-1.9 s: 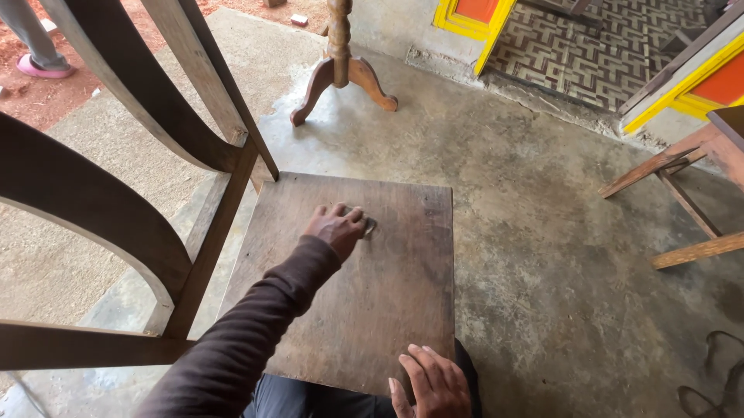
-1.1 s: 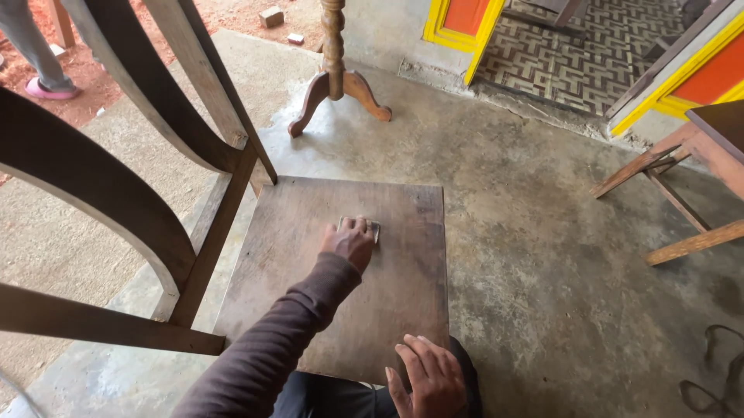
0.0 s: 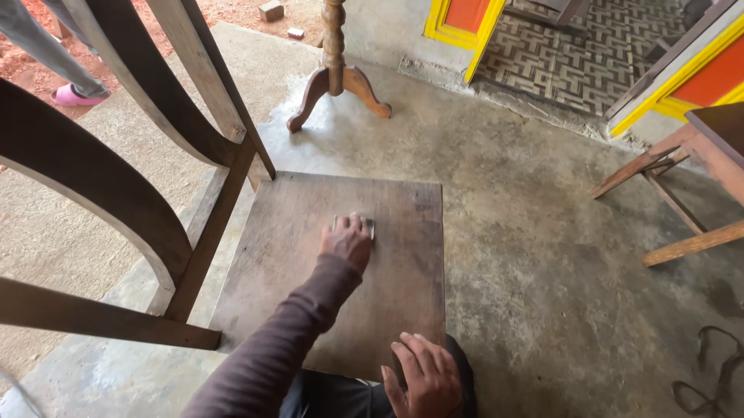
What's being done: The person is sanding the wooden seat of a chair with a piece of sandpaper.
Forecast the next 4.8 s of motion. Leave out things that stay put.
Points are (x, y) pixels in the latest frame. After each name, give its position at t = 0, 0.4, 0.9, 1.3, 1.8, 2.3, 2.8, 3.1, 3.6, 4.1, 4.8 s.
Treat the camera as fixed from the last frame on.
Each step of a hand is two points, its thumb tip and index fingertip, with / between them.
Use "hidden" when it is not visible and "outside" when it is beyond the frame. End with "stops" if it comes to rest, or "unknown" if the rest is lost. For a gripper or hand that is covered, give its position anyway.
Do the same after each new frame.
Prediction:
folded piece of sandpaper: (363, 226) (357, 227) (359, 229) (363, 227) (369, 211) (371, 212) (372, 230) (374, 231) (361, 230) (352, 249) (351, 238)
left hand: (359, 234)/(359, 223) (353, 236)/(353, 222) (352, 238)/(354, 224) (359, 235)/(359, 222) (365, 225)/(365, 218) (366, 224)/(366, 214) (365, 245)/(368, 229) (366, 244)/(369, 226) (353, 244)/(355, 223) (347, 261)/(349, 240) (341, 254)/(344, 233)

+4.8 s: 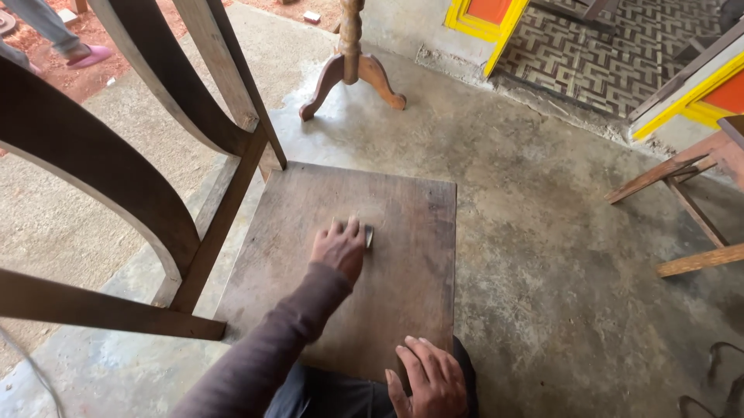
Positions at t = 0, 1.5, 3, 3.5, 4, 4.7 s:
folded piece of sandpaper: (363, 235) (362, 215) (372, 242) (348, 329) (361, 354) (420, 294)
left hand: (352, 250)/(355, 230) (355, 228)/(357, 212) (358, 252)/(366, 231) (340, 322)/(346, 316) (351, 345)/(362, 343) (280, 320)/(274, 297)
right hand: (392, 369)/(404, 351) (391, 370)/(403, 350) (393, 370)/(405, 351) (391, 374)/(402, 339) (371, 357)/(367, 349) (428, 313)/(429, 296)

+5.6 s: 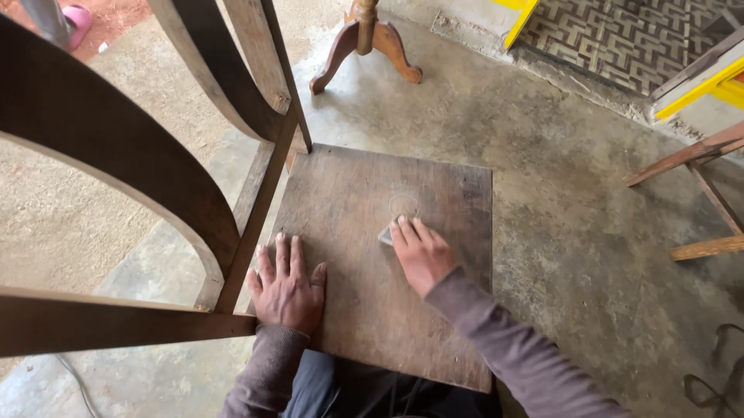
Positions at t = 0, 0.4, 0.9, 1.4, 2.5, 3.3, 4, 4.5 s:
folded piece of sandpaper: (392, 235) (393, 217) (389, 233) (387, 219) (390, 206) (392, 237) (389, 212) (387, 223)
left hand: (325, 265)/(293, 236) (324, 262)/(295, 236) (324, 261)/(295, 234) (323, 261)/(294, 232) (324, 262)/(296, 236) (320, 273)/(304, 255) (325, 274)/(312, 257) (327, 276)/(314, 255)
right hand: (403, 246)/(396, 226) (399, 236)/(393, 204) (399, 248)/(393, 216) (401, 228)/(393, 203) (392, 222)/(394, 191) (400, 253)/(397, 220) (394, 229)/(395, 200) (395, 240)/(393, 208)

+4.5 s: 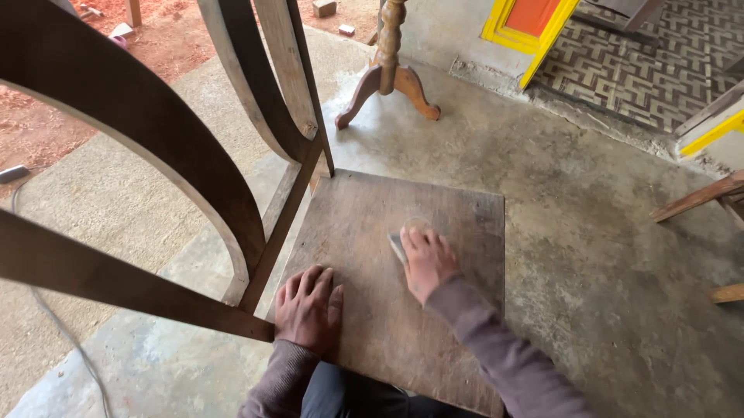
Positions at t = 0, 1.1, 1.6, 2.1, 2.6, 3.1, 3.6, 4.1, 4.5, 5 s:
folded piece of sandpaper: (400, 244) (405, 241) (417, 232) (415, 232) (437, 220) (425, 232) (422, 213) (414, 238) (416, 231) (416, 232)
right hand: (407, 261)/(406, 230) (412, 257)/(407, 227) (424, 250)/(422, 220) (428, 244)/(422, 220) (441, 226)/(443, 216) (434, 238)/(437, 233) (430, 226)/(426, 214) (427, 250)/(421, 237) stops

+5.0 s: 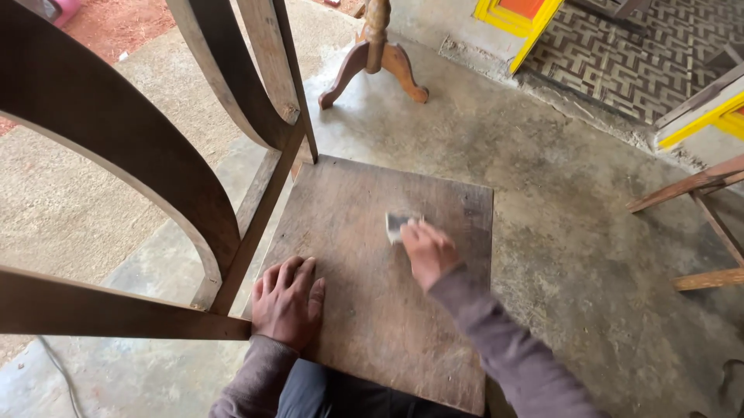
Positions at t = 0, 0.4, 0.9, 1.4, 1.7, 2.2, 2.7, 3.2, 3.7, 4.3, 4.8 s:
folded piece of sandpaper: (402, 226) (403, 217) (397, 213) (390, 214) (388, 231) (387, 208) (388, 212) (383, 237) (392, 229) (402, 211) (401, 223)
right hand: (413, 241)/(408, 234) (405, 229)/(402, 211) (398, 225)/(397, 205) (396, 225)/(397, 215) (392, 238)/(392, 226) (392, 227)/(396, 220) (391, 228)/(394, 217) (388, 243)/(389, 228) (400, 237)/(397, 218) (402, 223)/(403, 205) (407, 233)/(404, 212)

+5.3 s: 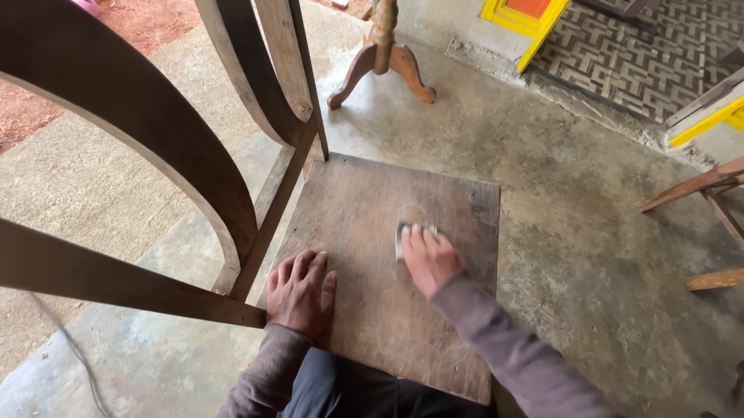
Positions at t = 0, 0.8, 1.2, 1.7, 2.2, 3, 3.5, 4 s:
folded piece of sandpaper: (408, 238) (410, 228) (409, 224) (409, 228) (410, 237) (418, 225) (419, 228) (420, 235)
right hand: (415, 250)/(410, 230) (416, 243)/(410, 223) (411, 238)/(407, 219) (410, 240)/(411, 222) (412, 246)/(411, 224) (419, 238)/(420, 221) (425, 237)/(421, 217) (426, 249)/(424, 226)

